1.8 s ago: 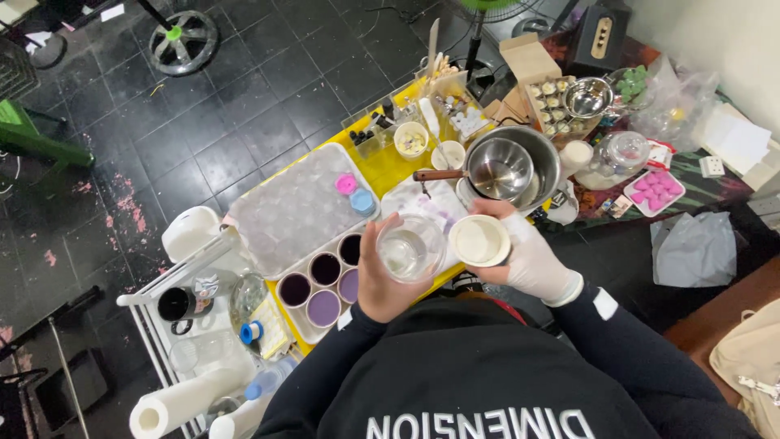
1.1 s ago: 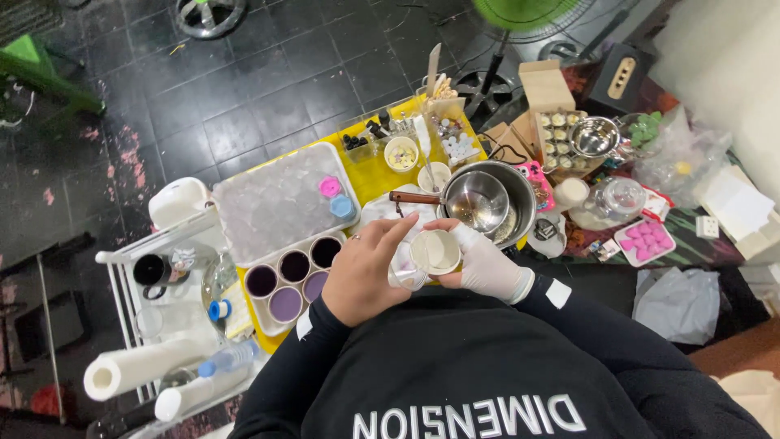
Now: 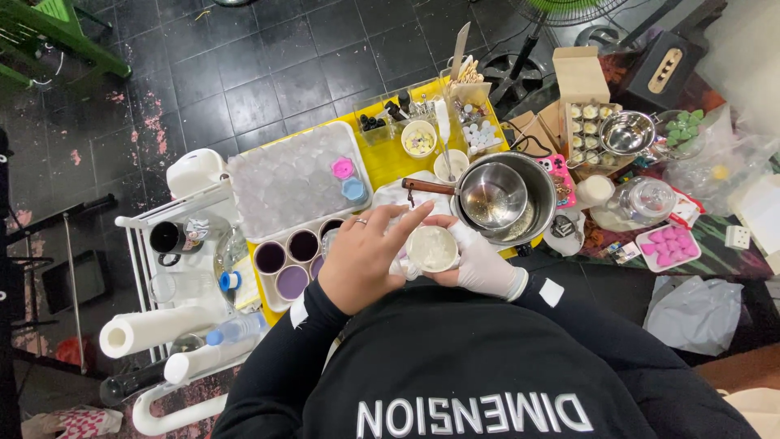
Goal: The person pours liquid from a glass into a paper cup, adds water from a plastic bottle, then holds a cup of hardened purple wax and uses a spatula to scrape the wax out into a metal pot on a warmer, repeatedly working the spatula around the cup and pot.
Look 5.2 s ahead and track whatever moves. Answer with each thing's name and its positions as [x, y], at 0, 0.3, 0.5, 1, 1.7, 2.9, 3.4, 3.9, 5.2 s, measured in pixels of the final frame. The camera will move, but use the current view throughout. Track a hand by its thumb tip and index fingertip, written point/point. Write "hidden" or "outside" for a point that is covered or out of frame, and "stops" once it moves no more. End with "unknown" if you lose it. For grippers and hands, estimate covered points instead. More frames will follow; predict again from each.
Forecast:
clear plastic cup: [400, 257] [400, 259] [399, 260] [396, 256] [410, 217] [397, 211] [398, 212] [399, 213] [409, 220]
white paper cup: [431, 249] [432, 249] [432, 249] [432, 248] [510, 241] [568, 211] [569, 210] [568, 209] [571, 216]
left hand: [396, 269]/[429, 203] [396, 271]/[427, 200] [394, 267]/[428, 201] [395, 273]/[419, 193] [432, 247]/[380, 166] [420, 237]/[359, 170] [422, 240]/[363, 171] [424, 238]/[363, 171] [431, 248]/[382, 176]
right hand: [430, 276]/[422, 224] [429, 277]/[423, 223] [429, 278]/[424, 223] [427, 277]/[427, 220] [493, 268]/[509, 213] [549, 232]/[572, 186] [551, 233]/[575, 184] [550, 230]/[581, 189] [544, 236]/[594, 190]

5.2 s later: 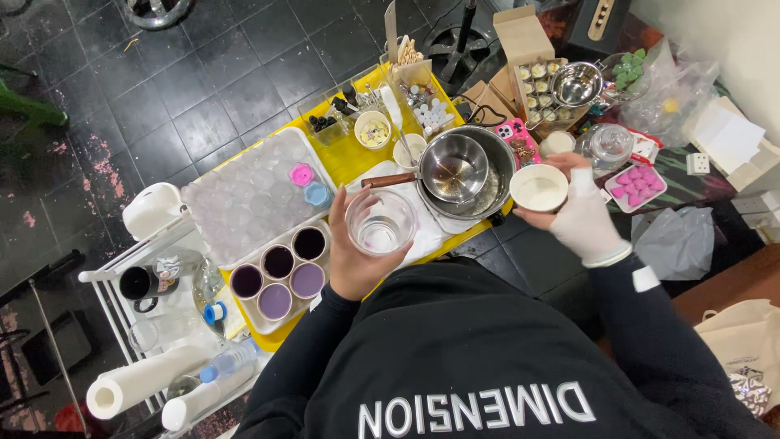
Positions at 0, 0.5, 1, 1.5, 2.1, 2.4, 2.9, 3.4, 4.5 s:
clear plastic cup: [379, 224] [411, 242] [410, 260] [405, 261] [373, 247] [373, 248] [412, 240] [396, 232] [399, 236]
white paper cup: [539, 188] [460, 235] [440, 241] [437, 245] [435, 247] [436, 246] [455, 240] [525, 205] [533, 180]
left hand: [407, 248]/[342, 185] [417, 273]/[405, 197] [404, 279]/[428, 201] [404, 276]/[439, 203] [402, 278]/[442, 204] [401, 275]/[441, 204] [415, 272]/[406, 191] [420, 256]/[363, 195] [419, 258]/[370, 200]
right hand: [518, 213]/[556, 159] [450, 266]/[459, 202] [436, 271]/[434, 209] [433, 273]/[434, 210] [430, 274]/[432, 215] [431, 274]/[432, 213] [446, 270]/[456, 206] [506, 232]/[543, 175] [518, 202]/[545, 161]

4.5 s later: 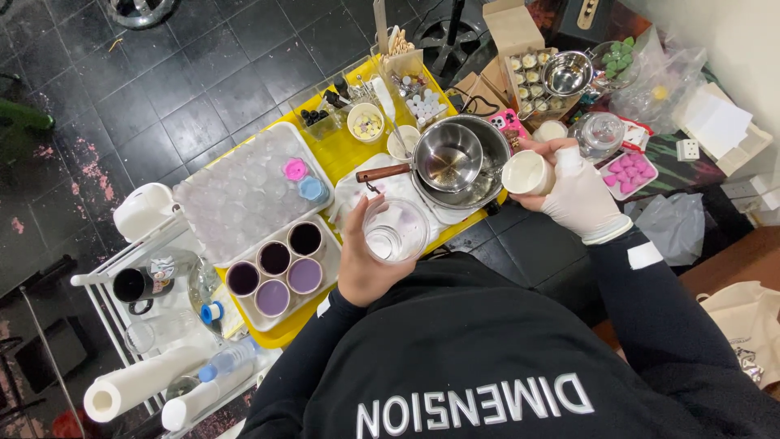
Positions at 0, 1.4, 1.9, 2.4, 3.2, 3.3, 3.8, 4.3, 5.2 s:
clear plastic cup: [394, 233] [397, 237] [373, 260] [339, 287] [333, 289] [334, 288] [352, 266] [350, 271] [343, 276]
white paper cup: [526, 173] [480, 187] [377, 261] [342, 291] [342, 271] [344, 271] [363, 261] stops
small clear plastic water bottle: [232, 361] [232, 361] [232, 361] [232, 361] [224, 356] [229, 360] [199, 379] [169, 382] [180, 363]
light blue bottle cap: [207, 373] [207, 373] [207, 373] [207, 373] [186, 386] [183, 388] [166, 398] [99, 438] [108, 412]
left hand: [414, 254]/[363, 197] [420, 260]/[361, 208] [406, 282]/[337, 234] [375, 311]/[298, 263] [217, 360]/[194, 368] [216, 364]/[201, 373] [175, 387]/[163, 394] [123, 411]/[106, 412] [141, 386]/[122, 385]
right hand: [512, 195]/[538, 153] [471, 223]/[500, 171] [391, 298]/[394, 260] [361, 320]/[357, 292] [359, 291]/[336, 263] [360, 299]/[359, 284] [372, 290]/[380, 274] [366, 294]/[378, 277] [375, 298]/[361, 248]

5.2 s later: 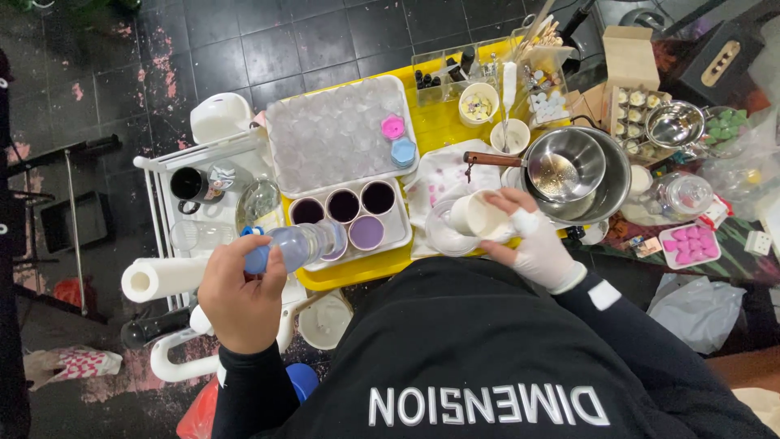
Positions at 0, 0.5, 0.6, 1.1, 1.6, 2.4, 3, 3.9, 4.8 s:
white paper cup: [481, 215] [509, 211] [515, 216] [489, 211] [489, 220] hidden hidden hidden hidden
small clear plastic water bottle: [301, 245] [313, 200] [318, 194] [354, 205] [421, 222] [438, 224] [416, 251] [415, 250] [402, 240]
light blue bottle cap: [255, 259] [249, 219] [254, 211] [305, 211] [395, 229] [482, 216] [487, 224] [491, 230] [486, 232]
left hand: [278, 249]/[262, 242] [274, 209]/[258, 197] [279, 202]/[263, 190] [326, 205]/[314, 191] [412, 224]/[407, 207] [437, 237]/[422, 193] [426, 284]/[432, 231] [404, 273]/[407, 235] [370, 254]/[384, 226]
right hand: [483, 248]/[488, 197] [502, 237]/[517, 225] [505, 241]/[524, 232] [488, 235]/[500, 223] [466, 260]/[465, 206] [465, 212]/[457, 170] [451, 246]/[410, 277] [501, 241]/[475, 231] [489, 248]/[472, 231]

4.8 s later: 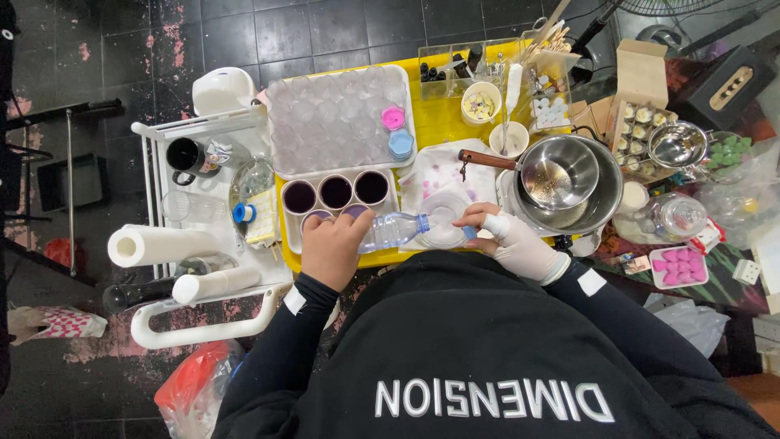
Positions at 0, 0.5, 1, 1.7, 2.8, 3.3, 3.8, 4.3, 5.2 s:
small clear plastic water bottle: [388, 230] [392, 231] [394, 226] [398, 215] [399, 181] [389, 172] [416, 195] [415, 215] [422, 225]
light blue bottle cap: [469, 232] [467, 233] [466, 229] [467, 223] [467, 223] [470, 223] [478, 211] [463, 216] [471, 219]
left hand: [353, 240]/[371, 214] [357, 232]/[373, 211] [361, 225]/[376, 206] [366, 212]/[380, 192] [406, 191]/[440, 179] [414, 186]/[438, 173] [387, 185]/[422, 169] [369, 209]/[402, 182] [394, 251]/[414, 205]
right hand: [471, 248]/[456, 228] [467, 248]/[454, 229] [465, 247]/[455, 224] [464, 240]/[457, 218] [467, 238]/[459, 217] [468, 239]/[462, 217] [476, 226]/[479, 213] [464, 232]/[467, 220] [469, 229]/[462, 211]

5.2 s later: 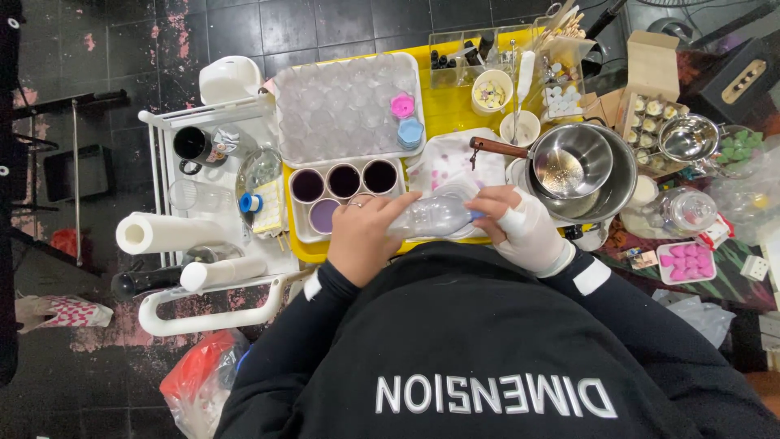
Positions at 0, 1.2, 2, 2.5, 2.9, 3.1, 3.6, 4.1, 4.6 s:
clear plastic cup: [456, 198] [456, 198] [456, 198] [456, 198] [456, 198] [486, 203] [470, 204] [475, 202] [483, 160]
white paper cup: hidden hidden hidden [508, 208] [515, 210] [515, 211] [515, 215] [490, 197] [464, 161]
small clear plastic water bottle: [428, 217] [319, 228] [254, 268] [267, 258] [285, 244] stops
light blue bottle cap: [477, 212] [327, 215] hidden hidden [263, 245] stops
left hand: [398, 244]/[420, 197] [348, 228]/[306, 198] [286, 254]/[271, 247] [276, 212]/[260, 204] [443, 232]/[450, 173] [469, 244]/[483, 178] [463, 238]/[452, 173] [483, 237]/[446, 158] [472, 197]/[446, 114]
right hand: [475, 221]/[468, 203] [444, 223]/[437, 184] [460, 220]/[450, 210] [533, 200]/[531, 194] [508, 236]/[511, 215] [514, 236]/[515, 232] [521, 237]/[523, 231] [520, 232]/[506, 218] [543, 205]/[543, 177]

